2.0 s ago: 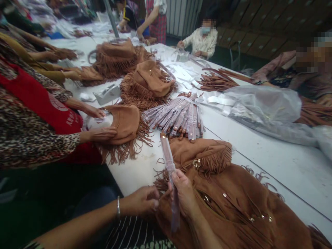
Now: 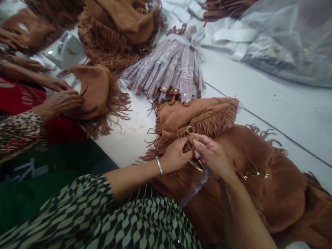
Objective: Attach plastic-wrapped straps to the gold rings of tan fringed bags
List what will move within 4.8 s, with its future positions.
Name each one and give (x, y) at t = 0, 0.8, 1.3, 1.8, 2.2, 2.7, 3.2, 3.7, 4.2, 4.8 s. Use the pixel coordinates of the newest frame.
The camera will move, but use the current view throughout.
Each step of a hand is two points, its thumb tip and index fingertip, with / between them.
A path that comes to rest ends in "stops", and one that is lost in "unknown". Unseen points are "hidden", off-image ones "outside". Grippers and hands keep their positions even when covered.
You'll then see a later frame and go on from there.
plastic-wrapped strap: (201, 181) (212, 214) (209, 201) (222, 213) (201, 220) (186, 214) (206, 242) (193, 222) (179, 211) (197, 230)
tan fringed bag: (202, 190) (199, 197) (203, 205) (202, 204) (198, 205) (198, 207) (194, 210) (196, 205) (199, 198) (197, 204)
left hand: (196, 149)/(193, 148) (200, 162)/(197, 149) (202, 166)/(197, 161) (197, 167)/(199, 156) (190, 175)/(188, 169) (189, 182)/(190, 165) (186, 182)/(191, 170) (181, 180)/(187, 174) (187, 184)/(185, 167) (192, 177)/(186, 164)
right hand: (195, 142)/(191, 139) (205, 161)/(203, 160) (195, 154)/(198, 156) (193, 156)/(200, 158) (190, 166)/(193, 171) (192, 169)/(194, 175) (187, 177)/(191, 177) (189, 171)/(188, 179) (188, 173)/(186, 176) (199, 187)/(196, 186)

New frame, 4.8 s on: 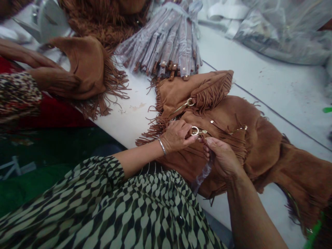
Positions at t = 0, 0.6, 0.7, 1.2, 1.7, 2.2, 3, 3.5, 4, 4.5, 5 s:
plastic-wrapped strap: (205, 172) (216, 172) (215, 172) (212, 171) (207, 170) (211, 169) (209, 158) (217, 152) (213, 137) (219, 130) (226, 130)
tan fringed bag: (202, 159) (203, 158) (203, 158) (203, 158) (203, 159) (202, 159) (199, 158) (191, 149) (197, 144) stops
left hand: (198, 137)/(190, 129) (193, 138)/(193, 131) (193, 137)/(193, 132) (190, 139)/(192, 134) (189, 143)/(191, 138) (194, 144)/(187, 138) (192, 135)/(187, 129) (202, 115)/(200, 112) (211, 172)/(223, 161) (225, 143)/(224, 147) (227, 140)/(229, 138)
right hand: (206, 139)/(202, 142) (197, 142)/(201, 146) (197, 141)/(201, 145) (195, 140)/(200, 144) (194, 140)/(199, 143) (197, 136)/(202, 138) (206, 122)/(205, 124) (212, 151)/(216, 154) (205, 132)/(211, 138) (215, 138)/(212, 148) (240, 122)/(222, 126)

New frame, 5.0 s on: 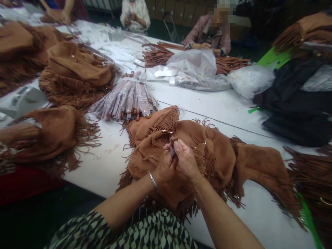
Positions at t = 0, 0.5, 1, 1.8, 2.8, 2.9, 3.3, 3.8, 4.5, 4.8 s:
plastic-wrapped strap: (173, 149) (205, 140) (199, 136) (161, 149) (168, 152) (168, 155) (173, 153) (166, 151) (169, 145) (168, 147)
tan fringed bag: (166, 166) (168, 165) (170, 165) (151, 171) (152, 169) (152, 170) (153, 168) stops
left hand: (178, 156)/(182, 154) (203, 150)/(201, 148) (197, 148)/(197, 146) (161, 166)/(163, 148) (158, 167)/(162, 170) (159, 166)/(161, 169) (174, 180)/(175, 173) (162, 166)/(168, 167) (162, 179)/(174, 175) (159, 163)/(173, 172)
right hand: (173, 142)/(167, 147) (222, 127)/(222, 128) (212, 131)/(212, 127) (157, 159)/(160, 156) (170, 166)/(173, 163) (169, 170)/(171, 170) (172, 170)/(173, 171) (162, 168)/(165, 172) (160, 170)/(164, 171) (161, 167)/(165, 170)

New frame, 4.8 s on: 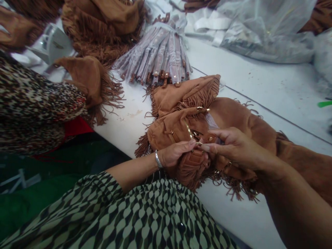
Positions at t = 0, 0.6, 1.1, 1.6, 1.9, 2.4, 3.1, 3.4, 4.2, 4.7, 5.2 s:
plastic-wrapped strap: (213, 126) (208, 137) (205, 132) (212, 136) (213, 134) (211, 131) (197, 124) (193, 129) (197, 133) stops
tan fringed bag: (180, 142) (180, 144) (177, 144) (179, 144) (178, 143) (177, 143) (172, 141) (172, 142) (175, 138) stops
left hand: (194, 141)/(206, 155) (196, 147)/(202, 153) (193, 147)/(203, 148) (195, 137)/(205, 150) (204, 145)/(209, 156) (206, 149)/(209, 156) (199, 148)/(189, 124) (194, 150)/(185, 130) (201, 155)/(198, 141) (198, 159)/(198, 145) (198, 161)/(199, 147)
right hand: (200, 148)/(201, 151) (205, 154)/(203, 155) (199, 143)/(200, 142) (215, 135)/(217, 145) (212, 136)/(215, 148) (206, 135)/(213, 146) (192, 128)/(192, 128) (188, 134)/(194, 138) (200, 135)/(206, 150) (198, 136)/(205, 149) (199, 137)/(208, 151)

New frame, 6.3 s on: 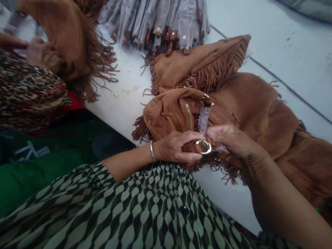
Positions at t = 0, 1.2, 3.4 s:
plastic-wrapped strap: (204, 124) (199, 124) (292, 137)
tan fringed bag: (177, 121) (176, 121) (192, 153)
left hand: (199, 157)/(204, 140) (196, 149)/(201, 133) (238, 207)/(234, 193)
right hand: (209, 132)/(218, 146) (206, 132)/(206, 148) (235, 168)/(238, 167)

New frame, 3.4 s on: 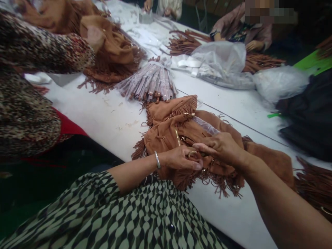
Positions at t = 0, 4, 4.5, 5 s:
plastic-wrapped strap: (209, 128) (111, 29) stops
tan fringed bag: (176, 147) (108, 52) stops
tan fringed bag: (220, 128) (227, 166) (177, 160) (179, 154)
left hand: (203, 167)/(202, 165) (167, 104)/(166, 100) (179, 116)/(177, 115) (173, 125)/(170, 120)

